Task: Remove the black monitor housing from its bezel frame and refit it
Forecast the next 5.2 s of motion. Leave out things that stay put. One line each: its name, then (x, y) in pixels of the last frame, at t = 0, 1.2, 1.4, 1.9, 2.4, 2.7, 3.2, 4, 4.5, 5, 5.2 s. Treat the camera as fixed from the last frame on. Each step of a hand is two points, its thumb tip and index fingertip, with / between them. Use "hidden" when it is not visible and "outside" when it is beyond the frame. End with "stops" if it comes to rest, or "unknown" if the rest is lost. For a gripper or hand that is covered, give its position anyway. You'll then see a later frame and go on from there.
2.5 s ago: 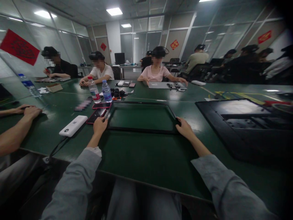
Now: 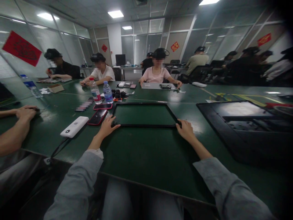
left hand: (119, 125)/(116, 117) (120, 126)/(118, 121) (120, 126)/(118, 120) (120, 126)/(119, 121) (120, 127)/(119, 120) (121, 127)/(119, 121) stops

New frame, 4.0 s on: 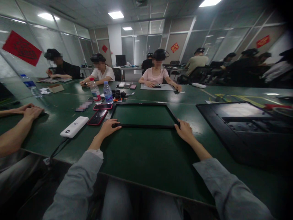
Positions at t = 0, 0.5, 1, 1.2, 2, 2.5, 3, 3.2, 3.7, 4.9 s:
right hand: (176, 124)/(178, 120) (176, 124)/(177, 120) (176, 124)/(177, 120) (176, 124)/(177, 120) (176, 124)/(177, 120) (176, 124)/(177, 120) (176, 124)/(177, 120) (176, 124)/(177, 121) (178, 124)/(179, 119) (218, 134)/(224, 134)

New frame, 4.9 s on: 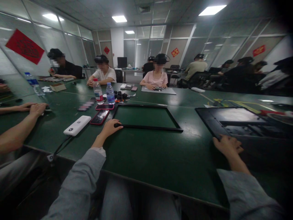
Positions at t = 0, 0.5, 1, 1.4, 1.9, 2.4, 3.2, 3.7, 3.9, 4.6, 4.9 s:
black rectangular bezel frame: (145, 117) (144, 117) (145, 116) (145, 114) (151, 101) (156, 102) (157, 111) (154, 116) (153, 116) (153, 113) (151, 115)
black monitor housing: (245, 134) (245, 134) (244, 133) (235, 130) (191, 118) (156, 112) (157, 113) (157, 113) (157, 113) (157, 113) (154, 114)
left hand: (123, 127)/(121, 124) (123, 127)/(121, 124) (123, 127)/(122, 124) (122, 124)/(121, 122) (123, 118)/(121, 117) (126, 120)/(123, 117) (129, 122)/(128, 120) (131, 122)/(128, 127) (122, 119)/(119, 114) (118, 117)/(116, 114) (117, 118)/(115, 115)
right hand: (216, 137)/(221, 137) (209, 137)/(210, 135) (205, 136)/(205, 133) (199, 137)/(197, 133) (176, 135)/(170, 133) (179, 128)/(174, 128) (192, 124)/(193, 119) (190, 126)/(190, 122) (190, 125)/(190, 122) (189, 125)/(190, 121) (187, 125)/(187, 121)

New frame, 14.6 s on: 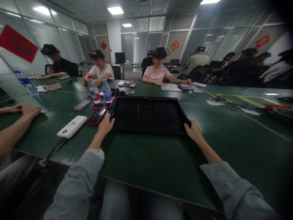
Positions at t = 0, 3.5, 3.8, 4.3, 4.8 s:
black rectangular bezel frame: (149, 114) (215, 107) (178, 100) (149, 111) (146, 116)
black monitor housing: (149, 115) (243, 126) stops
left hand: (114, 119)/(110, 117) (114, 116)/(116, 119) (110, 114)/(109, 110) (112, 113)/(113, 115) (113, 115)/(112, 119)
right hand: (185, 124)/(186, 119) (223, 128)/(247, 117) (202, 120)/(221, 109) (185, 121)/(190, 114) (181, 124)/(181, 119)

